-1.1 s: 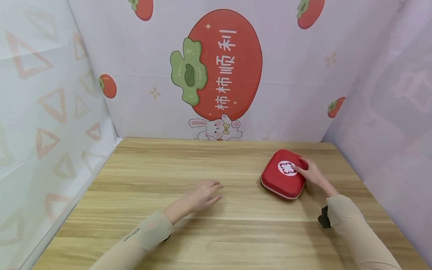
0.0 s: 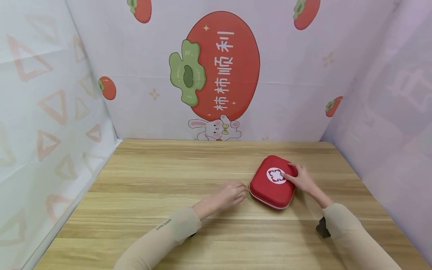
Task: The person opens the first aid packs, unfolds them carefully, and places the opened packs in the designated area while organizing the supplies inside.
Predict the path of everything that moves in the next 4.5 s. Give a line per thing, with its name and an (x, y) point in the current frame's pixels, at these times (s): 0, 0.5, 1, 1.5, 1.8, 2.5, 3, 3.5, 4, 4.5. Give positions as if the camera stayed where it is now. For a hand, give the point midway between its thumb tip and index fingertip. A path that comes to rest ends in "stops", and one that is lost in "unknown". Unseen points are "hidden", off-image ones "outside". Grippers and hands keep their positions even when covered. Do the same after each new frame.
red zippered first aid case: (273, 182) (266, 187) (256, 191) (247, 192) (245, 193) (246, 192) (247, 192) (244, 192) (238, 189) (234, 183)
left hand: (248, 195) (248, 202) (236, 204) (225, 204) (218, 194) (221, 194) (218, 200) (211, 199) (207, 205) (210, 210)
right hand: (288, 170) (280, 174) (271, 179) (263, 182) (259, 188) (255, 202) (256, 203) (251, 202) (242, 200) (233, 194)

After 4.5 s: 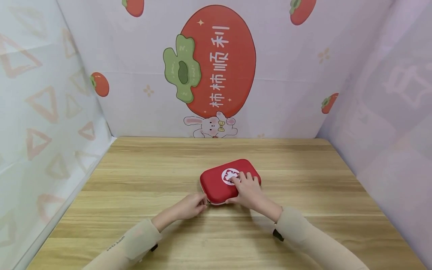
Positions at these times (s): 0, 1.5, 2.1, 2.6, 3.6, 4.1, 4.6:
red zippered first aid case: (230, 181) (219, 192) (219, 194) (218, 192) (216, 187) stops
left hand: (206, 209) (187, 179) (190, 176) (190, 185) (193, 214) (193, 214) (181, 198)
right hand: (229, 192) (231, 208) (226, 210) (223, 209) (214, 203) stops

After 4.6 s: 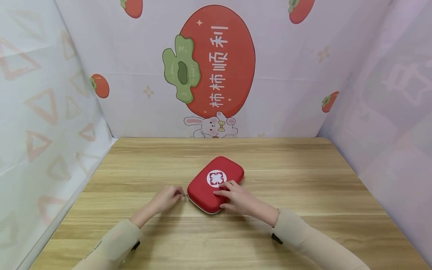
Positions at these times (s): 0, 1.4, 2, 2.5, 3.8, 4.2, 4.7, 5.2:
left hand: (182, 198) (208, 220) (197, 194) (194, 176) (193, 185) (199, 182) (213, 181) (227, 184)
right hand: (217, 202) (214, 199) (231, 191) (233, 192) (229, 190) (226, 194) (222, 196) (231, 189)

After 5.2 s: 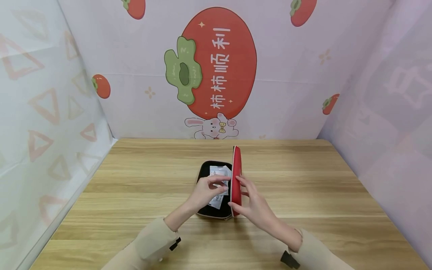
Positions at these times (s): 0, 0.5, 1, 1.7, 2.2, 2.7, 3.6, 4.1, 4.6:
red zippered first aid case: (222, 187) (225, 188) (229, 188) (233, 189) (234, 190) (227, 197) (220, 207) stops
left hand: (228, 185) (218, 188) (197, 189) (194, 196) (194, 197) (186, 205) (176, 215) stops
right hand: (233, 190) (242, 191) (253, 191) (269, 191) (274, 195) (271, 206) (264, 217) (262, 212) (240, 199)

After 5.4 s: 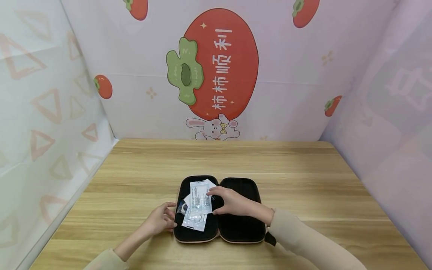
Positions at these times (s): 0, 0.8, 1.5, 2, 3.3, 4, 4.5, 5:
teal and white dressing packet: (200, 197) (201, 198) (201, 195) (204, 192) (231, 182) (251, 190) (256, 196) (254, 198)
right hand: (210, 205) (203, 207) (203, 202) (207, 192) (237, 175) (257, 183) (263, 189) (259, 191)

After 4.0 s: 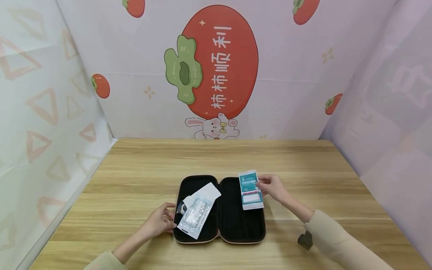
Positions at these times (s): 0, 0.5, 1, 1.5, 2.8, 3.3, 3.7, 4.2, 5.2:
teal and white dressing packet: (251, 190) (257, 196) (254, 198) (247, 198) (232, 199) stops
right hand: (257, 183) (263, 189) (260, 191) (254, 191) (241, 194) (243, 192) (242, 189) (230, 195) (208, 209)

